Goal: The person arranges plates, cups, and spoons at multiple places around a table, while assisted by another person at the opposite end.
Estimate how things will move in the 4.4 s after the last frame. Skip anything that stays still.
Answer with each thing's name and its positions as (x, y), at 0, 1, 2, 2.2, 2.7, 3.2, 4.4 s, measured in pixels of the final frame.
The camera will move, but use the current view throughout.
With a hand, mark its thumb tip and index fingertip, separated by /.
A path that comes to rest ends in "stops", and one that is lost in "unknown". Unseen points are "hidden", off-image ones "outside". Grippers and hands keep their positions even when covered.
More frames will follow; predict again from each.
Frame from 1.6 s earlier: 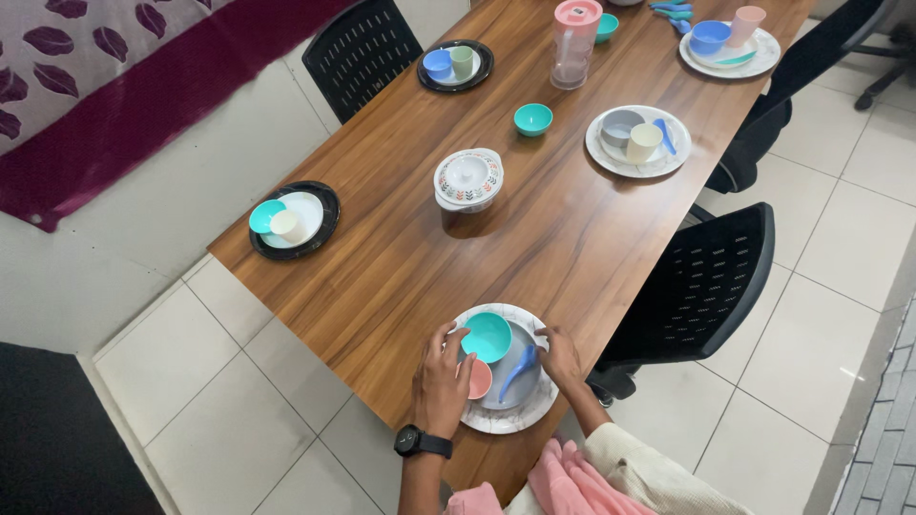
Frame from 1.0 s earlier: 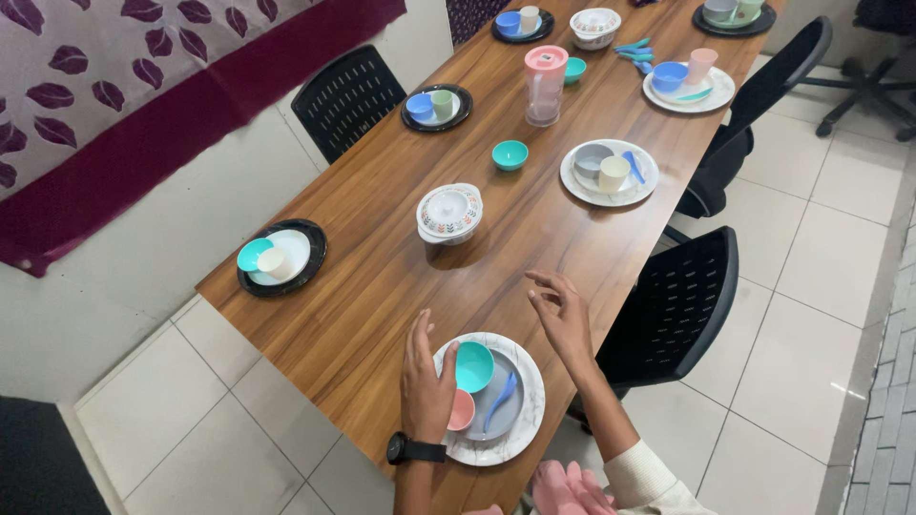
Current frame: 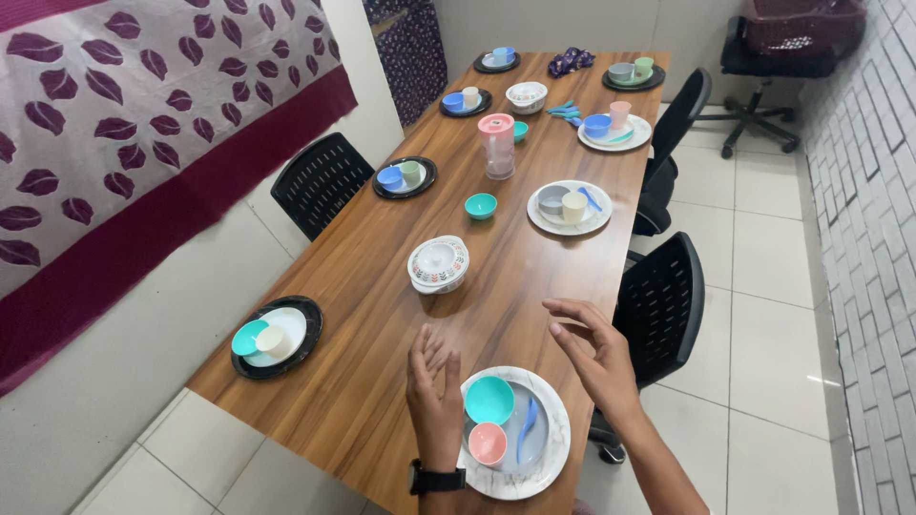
left hand: (453, 352)/(424, 327) (556, 326)/(526, 291) outside/(888, 78) (878, 93)/(844, 56) (850, 38)/(814, 14) outside outside
right hand: (553, 326)/(547, 306) (658, 312)/(652, 289) outside outside (901, 20)/(890, 5) outside outside

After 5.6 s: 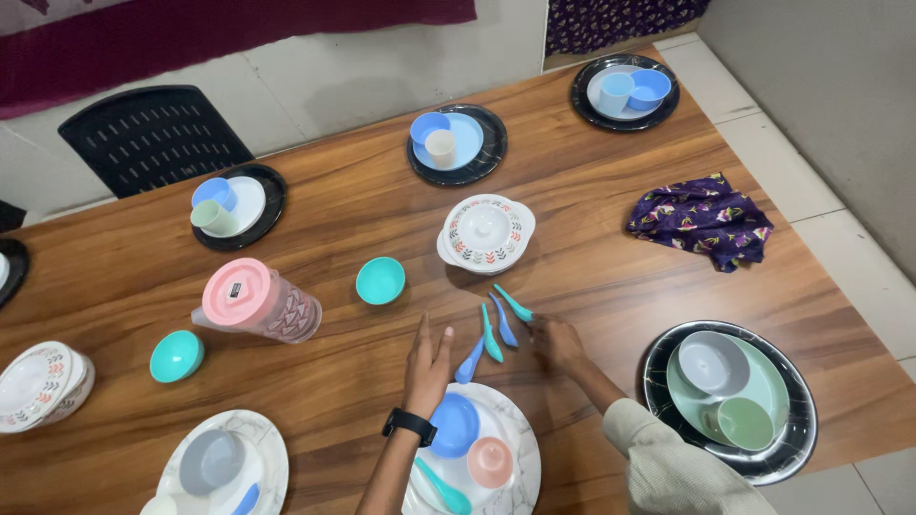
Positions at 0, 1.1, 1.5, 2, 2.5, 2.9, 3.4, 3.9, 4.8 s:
teal plastic spoon: (515, 306) outside outside hidden hidden hidden hidden hidden hidden
left hand: (448, 332)/(423, 311) outside/(156, 476) outside unknown
right hand: (533, 339)/(531, 325) (207, 497)/(182, 463) outside unknown

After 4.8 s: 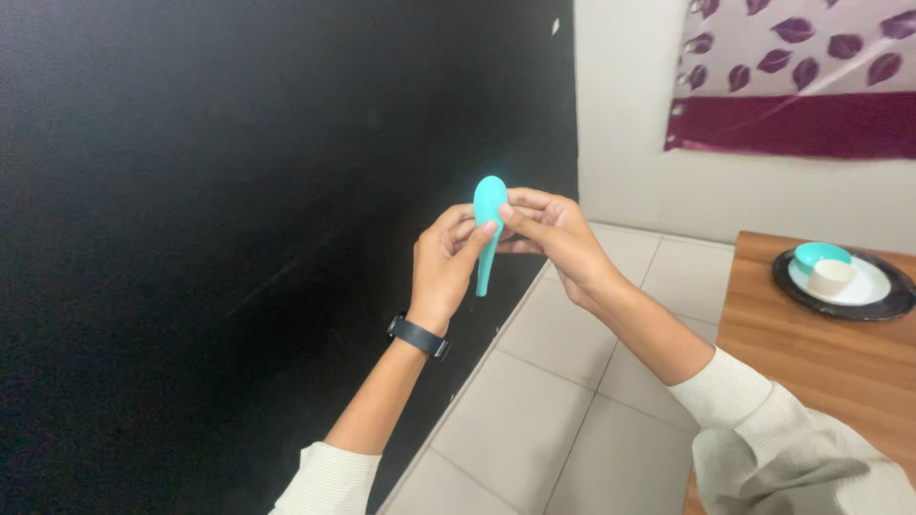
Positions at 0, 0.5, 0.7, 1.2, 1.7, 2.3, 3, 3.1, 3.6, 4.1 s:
teal plastic spoon: (490, 225) (617, 161) (665, 118) (756, 69) (906, 5) outside outside outside outside outside
left hand: (495, 220)/(497, 210) (606, 132)/(614, 126) (641, 84)/(653, 83) (731, 44)/(747, 43) outside outside outside outside outside outside
right hand: (501, 207)/(484, 205) (616, 118)/(607, 118) (649, 74)/(646, 74) (739, 35)/(744, 38) outside outside outside outside outside outside

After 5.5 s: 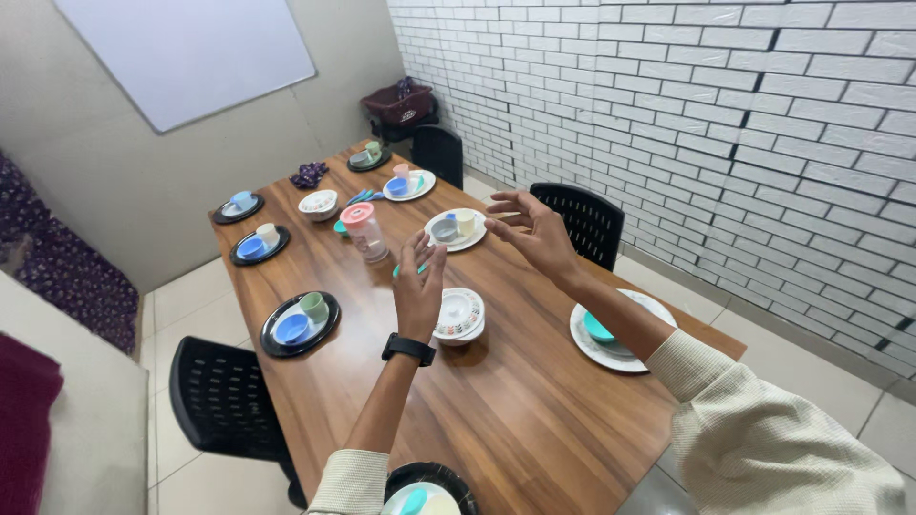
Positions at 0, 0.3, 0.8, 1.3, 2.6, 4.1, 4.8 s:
left hand: (442, 248)/(423, 232) (530, 203)/(509, 189) (727, 154)/(705, 139) (794, 72)/(778, 62) outside outside (392, 10)/(378, 10)
right hand: (488, 224)/(494, 199) (600, 186)/(604, 163) (801, 140)/(810, 120) (891, 73)/(904, 47) outside outside (405, 9)/(395, 9)

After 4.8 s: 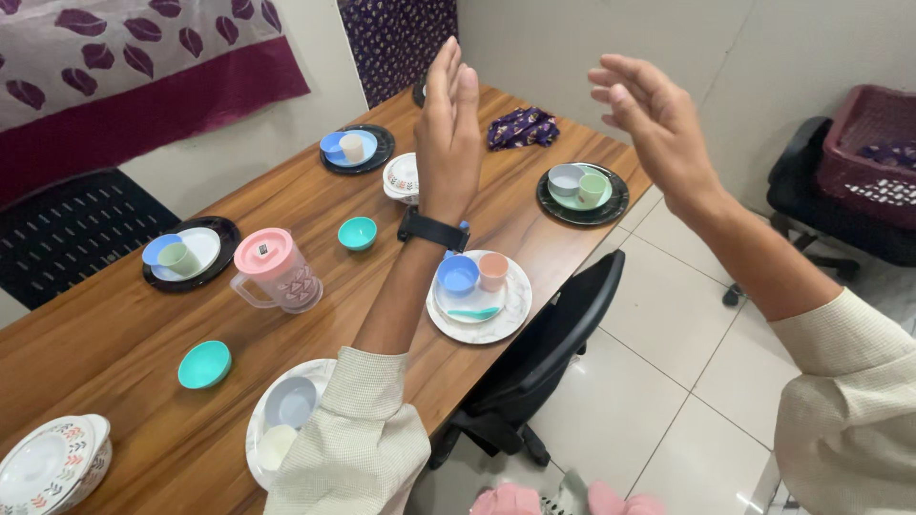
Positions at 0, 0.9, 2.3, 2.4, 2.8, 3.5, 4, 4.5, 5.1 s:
blue plastic spoon: (427, 220) (427, 220) (384, 201) (369, 204) (295, 190) (139, 397) outside hidden hidden
left hand: (464, 76)/(451, 44) (390, 164)/(378, 162) (359, 204)/(337, 203) (349, 199)/(323, 197) (286, 194)/(273, 193) (130, 462)/(116, 446) outside unknown
right hand: (616, 91)/(605, 63) (454, 170)/(448, 170) (404, 197)/(398, 195) (386, 188)/(380, 183) (326, 158)/(299, 138) (185, 336)/(142, 331) outside unknown

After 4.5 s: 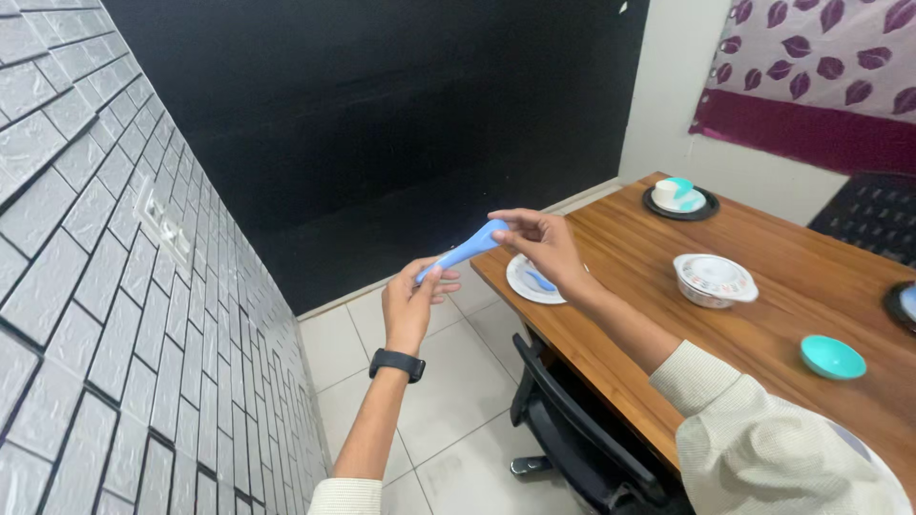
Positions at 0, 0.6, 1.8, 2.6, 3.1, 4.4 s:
blue plastic spoon: (467, 249) (423, 137) (383, 65) (489, 38) (553, 27) outside
left hand: (436, 269)/(442, 264) (407, 153)/(413, 151) (380, 77)/(386, 79) (490, 50)/(494, 54) (556, 39)/(560, 42) (734, 0)/(738, 4)
right hand: (496, 240)/(492, 220) (443, 131)/(443, 118) (403, 70)/(406, 66) (510, 45)/(516, 42) (569, 34)/(578, 30) outside

